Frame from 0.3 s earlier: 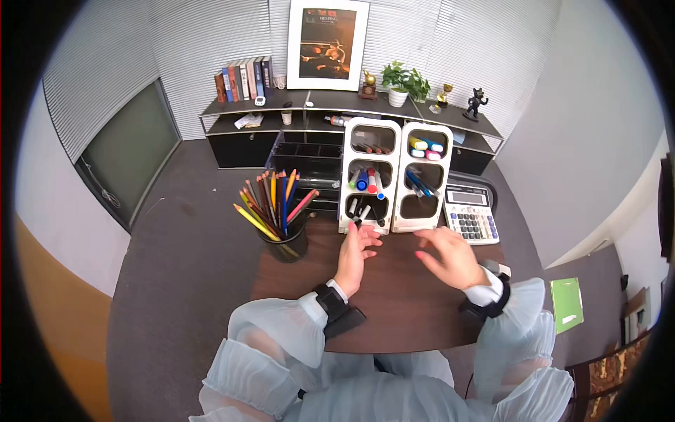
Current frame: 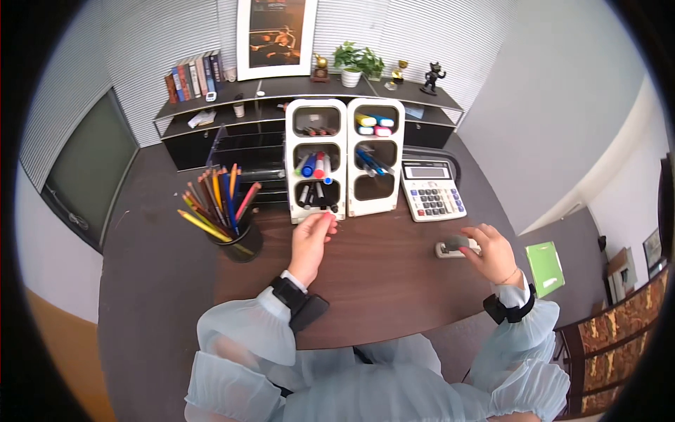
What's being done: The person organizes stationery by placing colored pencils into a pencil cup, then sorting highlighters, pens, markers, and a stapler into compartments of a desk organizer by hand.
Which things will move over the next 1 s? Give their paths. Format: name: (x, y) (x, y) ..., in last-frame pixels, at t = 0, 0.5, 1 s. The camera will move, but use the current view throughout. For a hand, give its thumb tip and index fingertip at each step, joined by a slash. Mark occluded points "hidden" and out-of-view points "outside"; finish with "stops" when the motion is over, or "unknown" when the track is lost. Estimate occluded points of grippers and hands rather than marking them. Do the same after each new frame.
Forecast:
gray and white stapler: (457, 247) (459, 248) (419, 229)
right hand: (465, 250)/(467, 232) (473, 259)/(476, 246) (439, 228)/(426, 242)

